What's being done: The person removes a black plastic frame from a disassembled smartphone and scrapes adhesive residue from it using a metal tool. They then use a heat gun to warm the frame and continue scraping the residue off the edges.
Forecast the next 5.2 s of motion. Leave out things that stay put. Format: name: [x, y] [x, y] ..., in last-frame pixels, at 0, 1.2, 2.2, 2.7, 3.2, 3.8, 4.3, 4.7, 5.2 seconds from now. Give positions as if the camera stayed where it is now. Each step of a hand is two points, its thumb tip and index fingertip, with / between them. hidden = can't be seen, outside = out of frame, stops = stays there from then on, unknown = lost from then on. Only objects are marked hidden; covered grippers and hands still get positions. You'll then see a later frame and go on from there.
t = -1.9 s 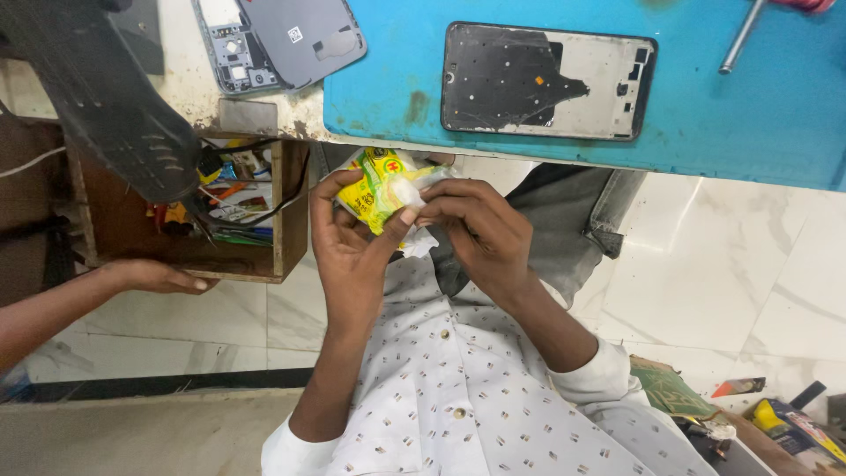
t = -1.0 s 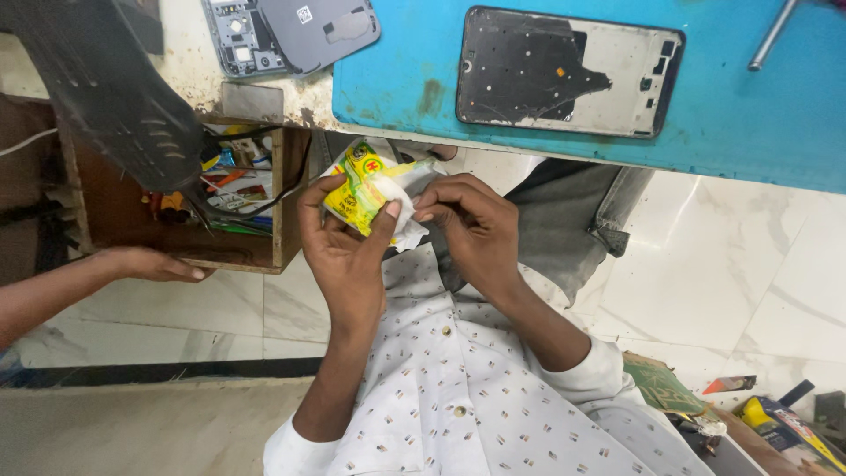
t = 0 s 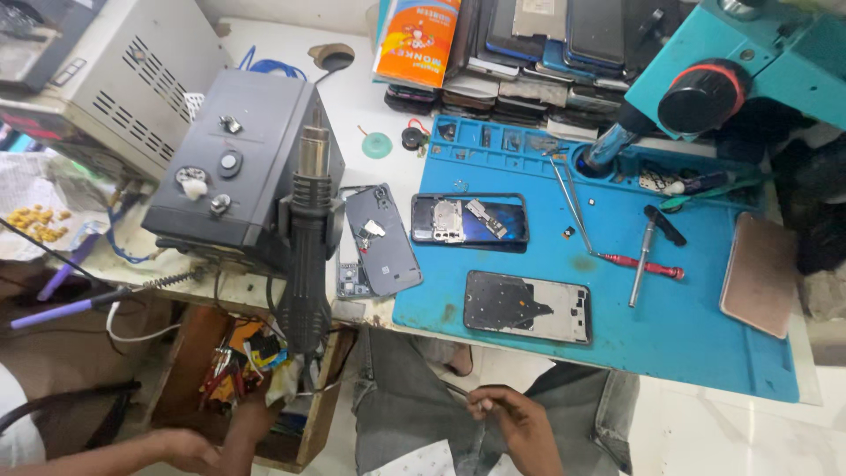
yellow cotton packet: [282, 382] hidden hidden hidden [300, 357] stops
small white cotton wad: [486, 403] [576, 341] [500, 325] [525, 297] [587, 265] [602, 264] [615, 269] [620, 291] [601, 303]
dark brown bottle: hidden [439, 229] [470, 232] [477, 241] hidden hidden hidden hidden hidden
black and silver phone frame: [527, 307] [527, 307] [527, 307] [527, 307] [527, 307] [527, 307] [527, 307] [527, 307] [527, 282]
left hand: [280, 432]/[269, 415] [442, 241]/[470, 220] [476, 240]/[495, 225] [484, 247]/[503, 220] [256, 379]/[294, 387] [230, 431]/[264, 442] unknown
right hand: [487, 403]/[476, 400] [586, 345]/[587, 335] [501, 325]/[516, 299] [530, 302]/[531, 294] [596, 266]/[601, 268] [604, 264]/[603, 257] [622, 271]/[620, 264] [627, 292]/[627, 285] [606, 306]/[610, 303]

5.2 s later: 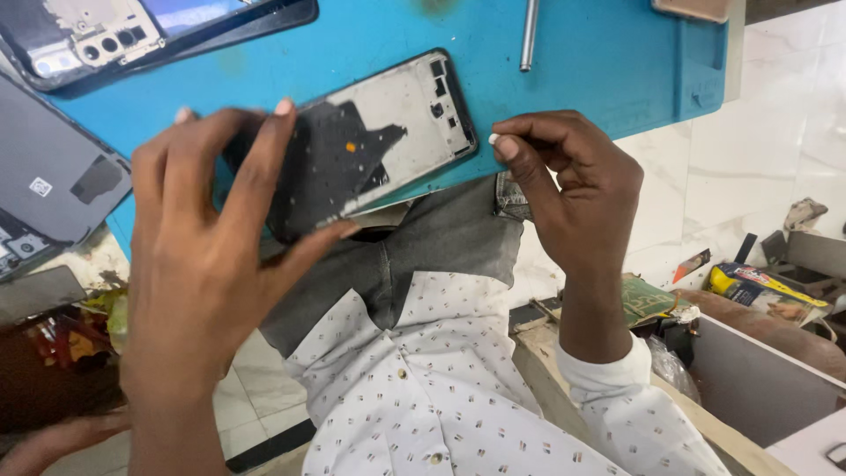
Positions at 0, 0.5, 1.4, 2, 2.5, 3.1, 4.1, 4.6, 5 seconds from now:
small white cotton wad: [494, 139] [447, 102] [424, 59] [442, 87] [445, 113] [444, 112] hidden hidden hidden
black and silver phone frame: [357, 145] [355, 154] [347, 148] [280, 159] [300, 137] [295, 139] [278, 151] [278, 158] [288, 157]
left hand: [347, 239]/[283, 106] [371, 274]/[279, 183] [370, 263]/[282, 179] [349, 275]/[256, 131] [365, 250]/[352, 170] [343, 197]/[360, 162] [342, 183]/[354, 151] stops
right hand: [504, 143]/[508, 134] [460, 107]/[463, 94] [440, 71]/[443, 60] [448, 86]/[456, 75] [455, 113]/[457, 100] [444, 105]/[452, 92] [297, 82]/[308, 63] [269, 81]/[283, 67] [214, 97]/[226, 82]

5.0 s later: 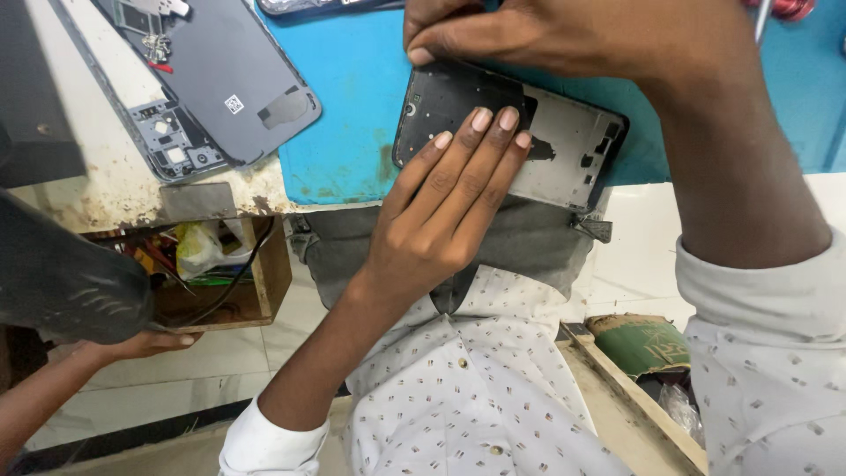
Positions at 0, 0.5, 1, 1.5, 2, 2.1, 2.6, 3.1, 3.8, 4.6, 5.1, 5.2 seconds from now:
black and silver phone frame: [509, 135] [504, 131] [502, 127] [509, 131] [501, 132] [500, 134] [508, 133] [515, 128] [500, 132] [597, 94] [506, 156] [461, 191]
left hand: [496, 170]/[523, 137] [490, 167]/[519, 134] [491, 165]/[522, 135] [497, 165]/[528, 141] [496, 167]/[523, 141] [496, 168]/[522, 142] [503, 167]/[529, 139] [503, 170]/[532, 138] [495, 165]/[523, 141] [607, 122]/outside [502, 180]/[465, 141] [456, 207]/[409, 162]
right hand: [421, 57]/[421, 43] [431, 42]/[442, 24] [602, 95]/[617, 74] [652, 122]/[664, 139] [617, 202]/[626, 214] [627, 181]/[636, 192] [586, 87]/[598, 72] [529, 55]/[539, 48] [633, 157]/[645, 179] [697, 146]/[703, 152] outside [702, 6]/outside

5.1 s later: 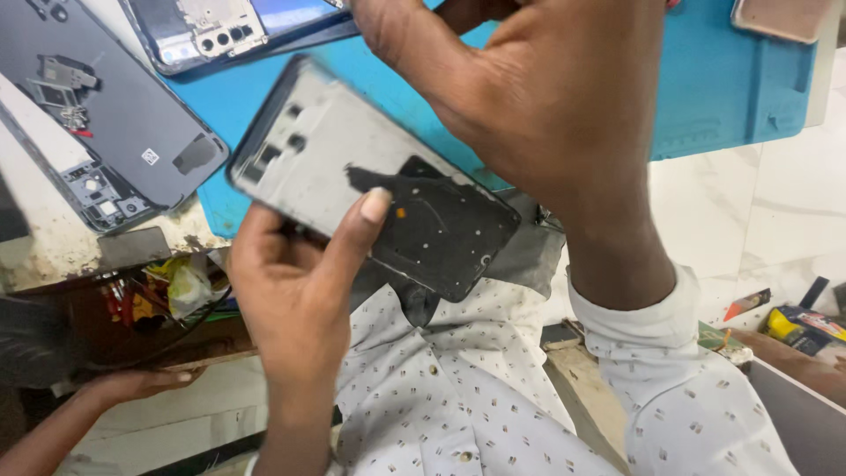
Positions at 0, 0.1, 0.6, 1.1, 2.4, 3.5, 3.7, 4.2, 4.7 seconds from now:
small white cotton wad: hidden hidden [463, 155] [450, 143] [365, 149] hidden hidden hidden hidden
black and silver phone frame: [374, 181] [343, 217] [367, 212] [370, 215] [353, 209] [363, 199] [356, 209] [370, 213] [353, 210]
left hand: [370, 202]/[339, 174] [336, 231]/[294, 200] [349, 247]/[351, 220] [356, 246]/[339, 221] [338, 225]/[331, 209] [350, 216]/[356, 208] [338, 219]/[344, 208] [351, 219]/[352, 216] [341, 219]/[340, 207]
right hand: [387, 11]/[424, 16] [431, 52]/[430, 38] [477, 157]/[480, 151] [457, 143]/[469, 147] [367, 136]/[367, 130] [296, 159]/[287, 137] [244, 194]/[238, 179] [267, 226]/[279, 211] [251, 180]/[252, 163]

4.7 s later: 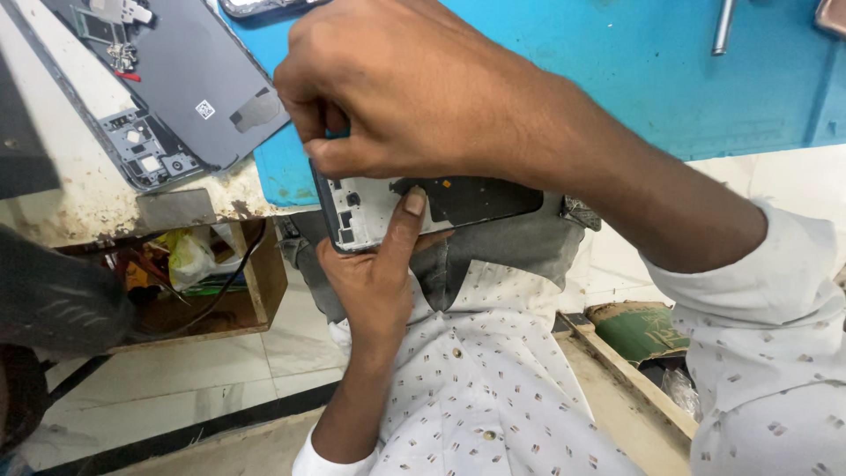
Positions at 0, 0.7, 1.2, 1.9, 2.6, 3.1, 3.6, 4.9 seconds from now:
small white cotton wad: hidden hidden [595, 126] [544, 134] [567, 176] [555, 181] [547, 175] [539, 167]
black and silver phone frame: [426, 192] [427, 183] [431, 190] [428, 188] [429, 214] [444, 219] [436, 225] [432, 220]
left hand: [413, 201]/[410, 186] [412, 202]/[405, 182] [415, 211]/[398, 177] [412, 209]/[408, 180] [419, 281]/[397, 234] [347, 309]/[400, 222] [419, 263]/[424, 232] [412, 261]/[414, 251]
right hand: [328, 145]/[332, 126] [545, 114]/[546, 97] [598, 111]/[615, 110] [553, 137]/[569, 142] [581, 180]/[589, 172] [564, 184]/[571, 168] [555, 180]/[570, 167] [539, 170]/[559, 177]

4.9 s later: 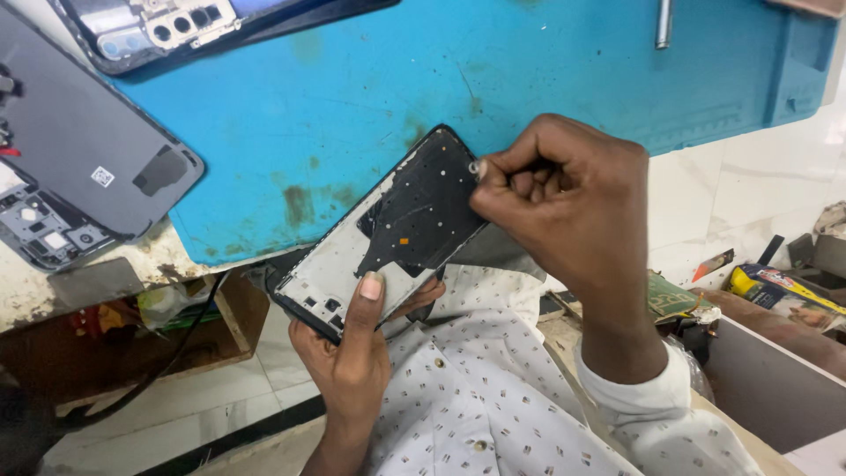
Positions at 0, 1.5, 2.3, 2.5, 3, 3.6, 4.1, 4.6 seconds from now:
small white cotton wad: [478, 168] [507, 204] hidden hidden hidden hidden hidden hidden
black and silver phone frame: [383, 234] [394, 232] [390, 242] [415, 252] [527, 417] [476, 441] [357, 279] [296, 243]
left hand: [366, 280]/[371, 268] [376, 289]/[365, 252] [369, 321]/[345, 277] [274, 472]/[339, 290] [473, 425]/[484, 441] [366, 465]/[351, 333] [203, 295]/[362, 175] [262, 422]/[210, 169]
right hand: [480, 171]/[499, 177] [512, 214]/[530, 221] [486, 231]/[492, 162] [520, 220]/[524, 144] [586, 350]/[611, 266] [563, 376]/[582, 280] [457, 205]/[469, 112] [408, 372]/[383, 281]

